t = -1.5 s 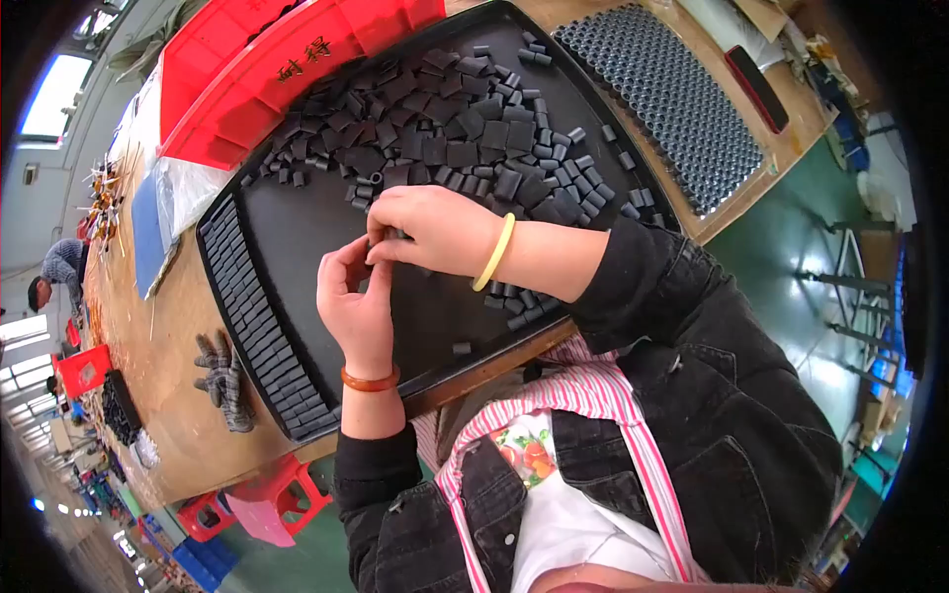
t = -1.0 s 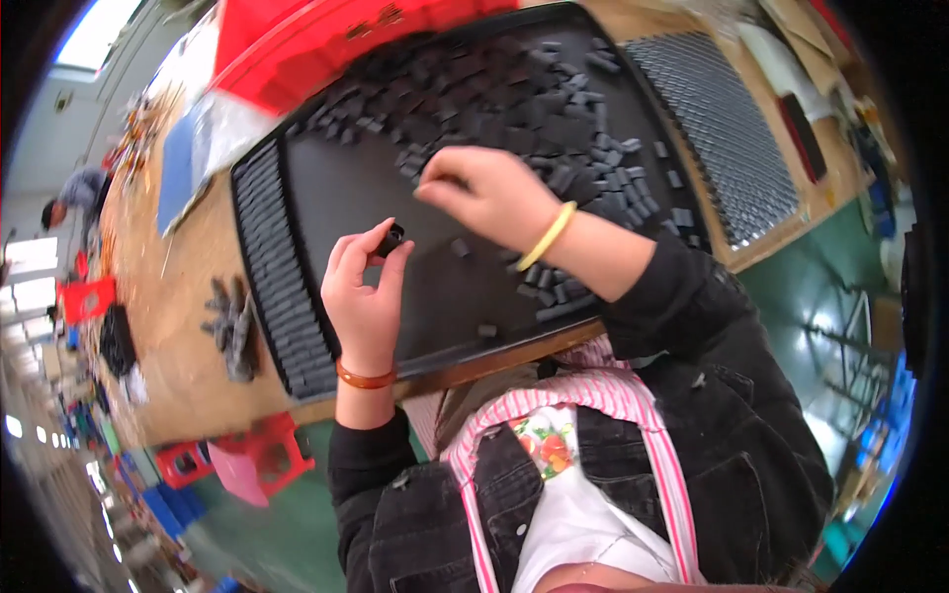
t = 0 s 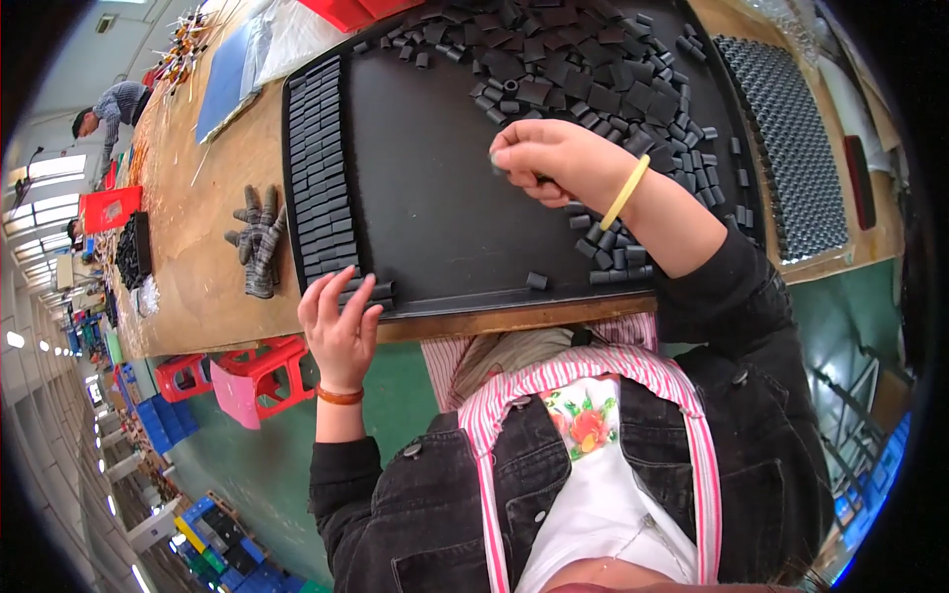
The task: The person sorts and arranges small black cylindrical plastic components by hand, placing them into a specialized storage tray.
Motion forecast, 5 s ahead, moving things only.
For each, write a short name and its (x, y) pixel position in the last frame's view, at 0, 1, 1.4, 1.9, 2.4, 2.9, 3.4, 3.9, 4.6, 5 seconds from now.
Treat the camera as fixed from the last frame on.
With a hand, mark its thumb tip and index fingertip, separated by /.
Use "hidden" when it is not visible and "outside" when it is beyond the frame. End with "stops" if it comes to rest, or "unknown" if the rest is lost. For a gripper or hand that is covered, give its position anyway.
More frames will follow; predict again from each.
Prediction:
handful of small black cylinders: (504, 169) (548, 113) (524, 195) hidden hidden hidden hidden (520, 128) (512, 141) hidden
black plastic sleeve: hidden hidden hidden hidden (503, 103) (478, 152) (480, 156) (483, 155) (477, 151) (376, 232)
left hand: (373, 302)/(363, 281) (520, 284)/(534, 265) (492, 180)/(481, 153) (493, 154)/(478, 123) (484, 151)/(491, 118) (482, 159)/(474, 142) (488, 162)/(473, 154) (492, 160)/(477, 152) (487, 159)/(478, 136) (378, 242)/(376, 221)
right hand: (501, 165)/(496, 164) (534, 84)/(526, 110) (472, 162)/(480, 190) (522, 94)/(521, 77) (504, 122)/(513, 114) (503, 102)/(500, 109) (480, 133)/(482, 134) (488, 138)/(502, 129) (486, 155)/(493, 143) (490, 134)/(487, 129)

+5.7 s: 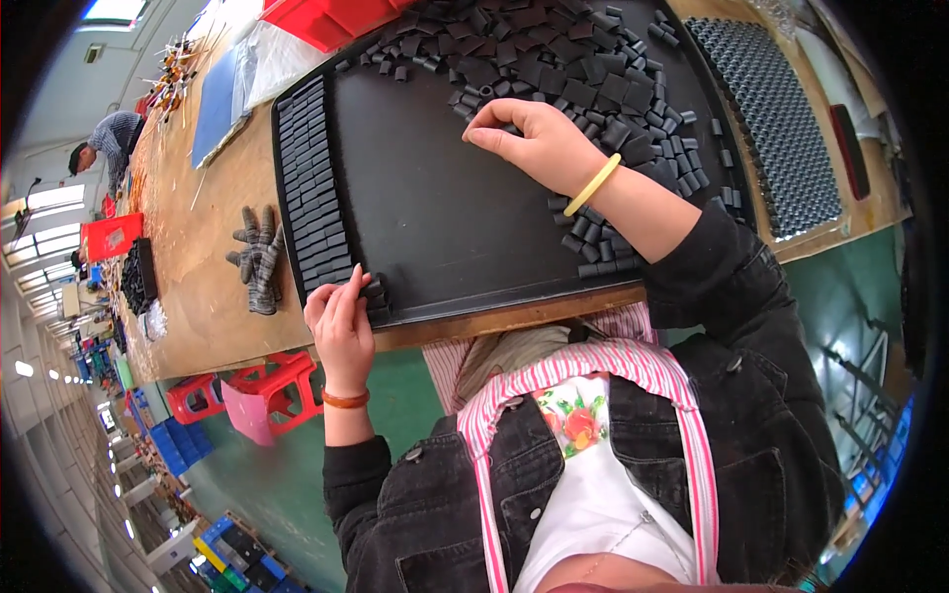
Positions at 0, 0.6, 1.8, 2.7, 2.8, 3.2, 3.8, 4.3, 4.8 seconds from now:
handful of small black cylinders: hidden hidden hidden (536, 141) (534, 137) (524, 126) (515, 128) (515, 135) hidden
black plastic sleeve: hidden hidden (531, 134) (469, 149) (458, 150) (460, 152) (466, 157) (461, 155) (446, 166)
left hand: (360, 301)/(362, 268) (364, 296)/(372, 272) (466, 224)/(471, 193) (475, 160)/(464, 136) (468, 157)/(456, 137) (466, 156)/(463, 142) (485, 163)/(480, 147) (478, 159)/(466, 137) (459, 173)/(452, 150)
right hand: (473, 138)/(474, 135) (474, 139)/(475, 136) (570, 163)/(577, 145) (500, 120)/(499, 127) (507, 109)/(500, 118) (513, 94)/(501, 127) (480, 149)/(489, 136) (492, 155)/(498, 139) (482, 148)/(488, 140)

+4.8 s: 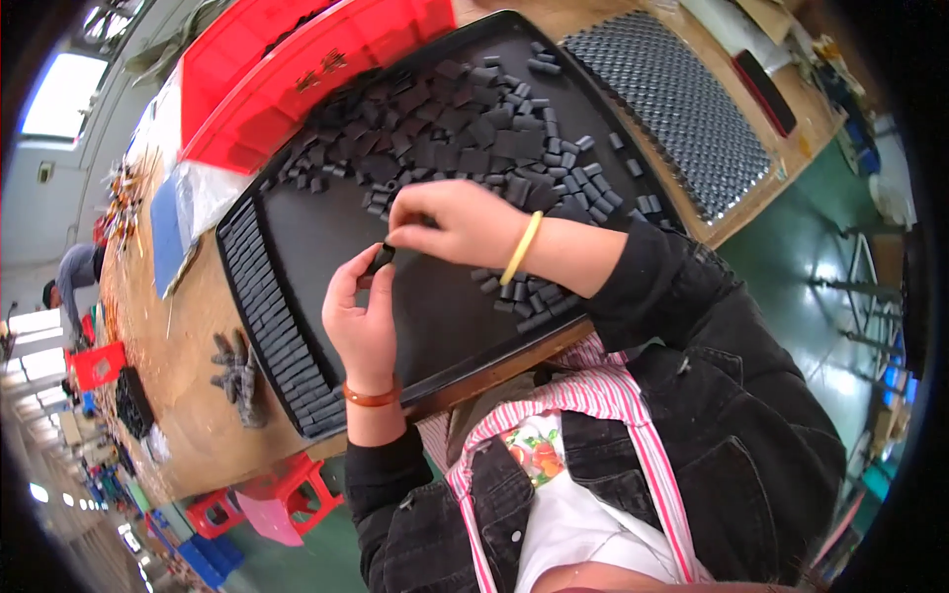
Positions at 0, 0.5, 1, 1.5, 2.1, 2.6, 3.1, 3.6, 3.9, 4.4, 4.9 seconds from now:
black plastic sleeve: (380, 259) (338, 371) hidden hidden hidden hidden hidden hidden hidden hidden hidden
black plastic sleeve: hidden hidden hidden hidden (411, 200) (405, 206) (414, 210) (410, 206) (404, 221) (412, 214) (406, 220)
left hand: (388, 268)/(377, 249) (340, 386)/(335, 367) (341, 372)/(336, 351) (420, 265)/(421, 247) (417, 212)/(398, 201) (417, 218)/(399, 195) (427, 223)/(411, 197) (414, 219)/(408, 204) (420, 219)/(412, 206) (426, 218)/(418, 198) (420, 222)/(406, 199)
right hand: (398, 244)/(403, 233) (411, 221)/(416, 212) (492, 266)/(486, 241) (435, 218)/(442, 209) (425, 159)/(420, 172) (417, 202)/(419, 194) (425, 208)/(428, 203) (422, 176)/(420, 177) (413, 205)/(418, 190) (420, 211)/(428, 187) (422, 214)/(427, 203)

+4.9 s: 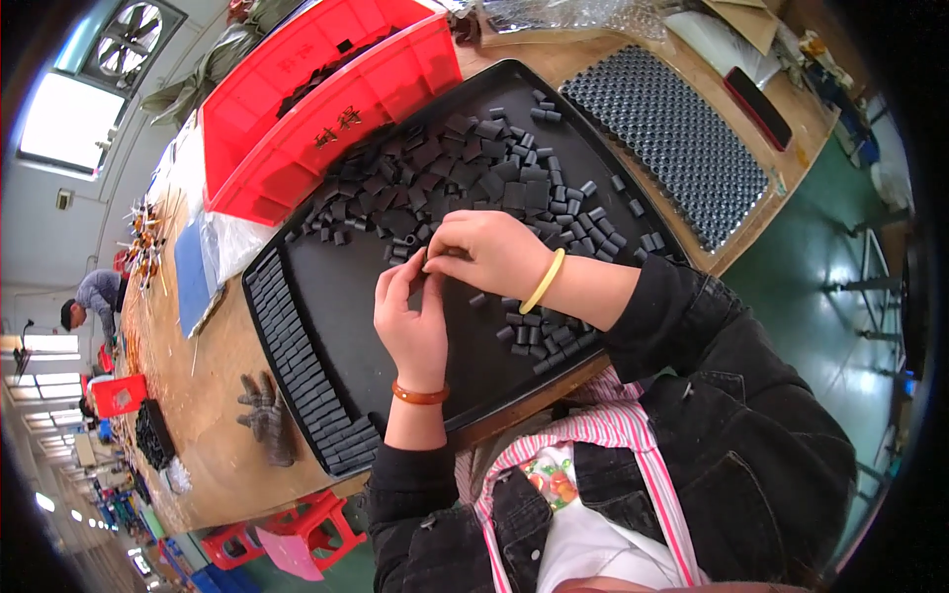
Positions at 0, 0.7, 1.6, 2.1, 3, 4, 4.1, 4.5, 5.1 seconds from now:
black plastic sleeve: (423, 271) (357, 406) hidden hidden hidden hidden hidden hidden hidden
left hand: (436, 272)/(422, 251) (357, 417)/(354, 396) (362, 159)/(325, 145) (363, 149)/(354, 148) (375, 126)/(372, 116) (311, 165)/(311, 159) (301, 187)/(295, 182) (389, 201)/(357, 174) (347, 234)/(325, 219)
right hand: (437, 266)/(442, 255) (441, 256)/(444, 250) (419, 266)/(422, 267) (415, 284)/(416, 281) (409, 292)/(416, 288) (416, 288)/(421, 285) (416, 285)/(421, 281) (422, 281)/(427, 276) (419, 278)/(423, 274)

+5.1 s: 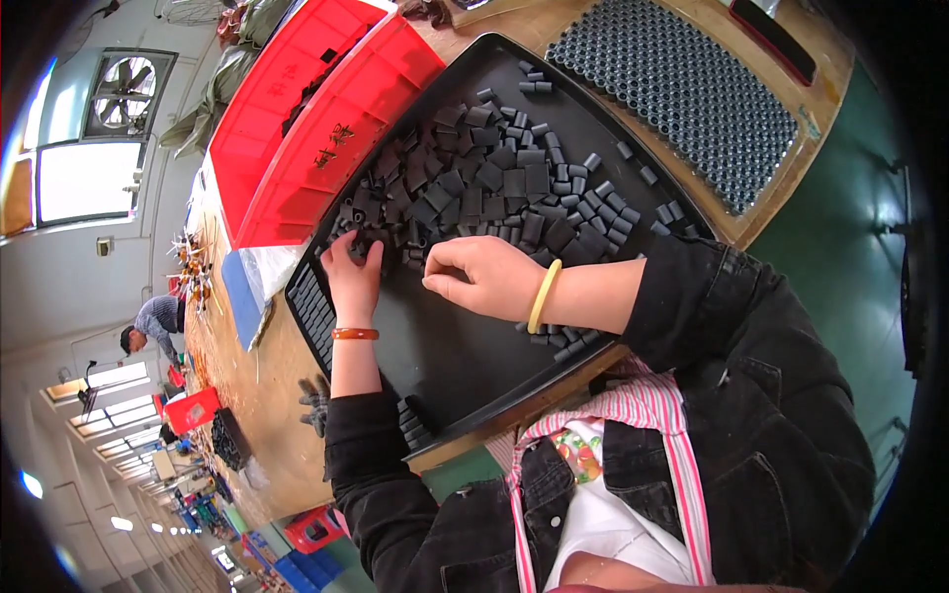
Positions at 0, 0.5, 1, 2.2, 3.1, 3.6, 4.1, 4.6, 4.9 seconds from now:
black plastic sleeve: (360, 248) (399, 254) (406, 284) (404, 286) (418, 289) (429, 292) (421, 306) stops
left hand: (373, 243)/(349, 232) (406, 269)/(386, 249) (399, 290)/(378, 277) (413, 272)/(393, 272) (456, 307)/(439, 286) (454, 288)/(431, 268) (443, 298)/(430, 288) stops
right hand: (433, 285)/(439, 278) (432, 273)/(439, 266) (426, 238)/(432, 236) (448, 197)/(434, 194) (464, 293)/(469, 284) (449, 278)/(460, 268) (448, 253)/(445, 248) (439, 294)/(446, 261) (442, 290)/(448, 268)

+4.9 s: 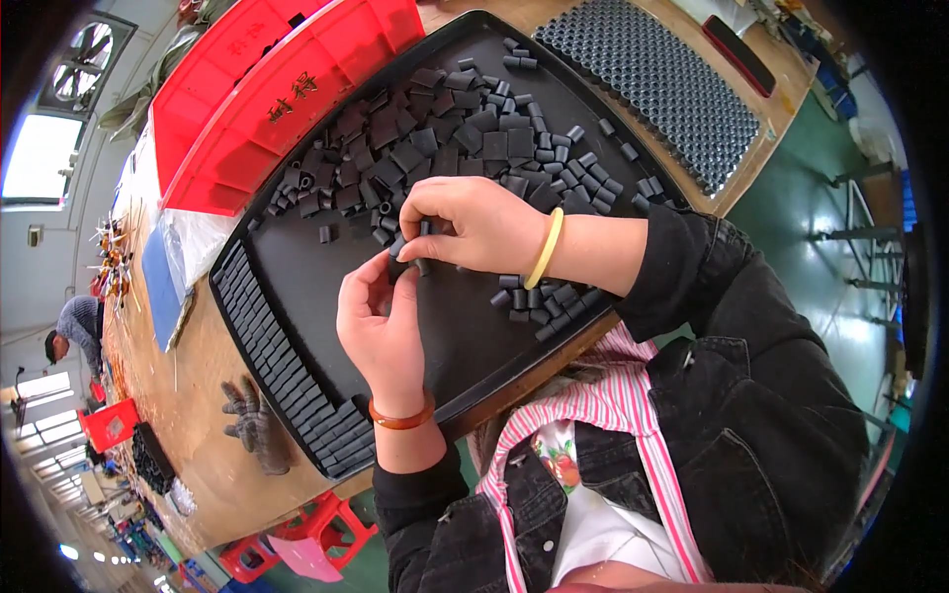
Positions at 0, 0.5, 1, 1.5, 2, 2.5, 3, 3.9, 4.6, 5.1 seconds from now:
handful of small black cylinders: hidden hidden hidden hidden hidden hidden (446, 192) hidden (432, 233) (429, 224)
black plastic sleeve: (399, 264) (395, 266) (345, 332) (326, 392) (335, 403) (335, 403) (335, 403) hidden hidden hidden
left hand: (410, 271)/(393, 254) (408, 270)/(390, 252) (365, 333)/(349, 315) (350, 408)/(335, 389) (350, 393)/(333, 378) (425, 260)/(403, 248) (464, 269)/(451, 253) (414, 241)/(408, 222) (365, 243)/(348, 219) (331, 239)/(307, 240)
right hand: (409, 257)/(417, 231) (412, 273)/(414, 251) (414, 240)/(421, 214) (412, 251)/(417, 245) (414, 236)/(418, 232) (403, 207)/(408, 205) (420, 170)/(412, 184) (410, 193)/(410, 206) (403, 209)/(399, 233) (406, 204)/(395, 224)

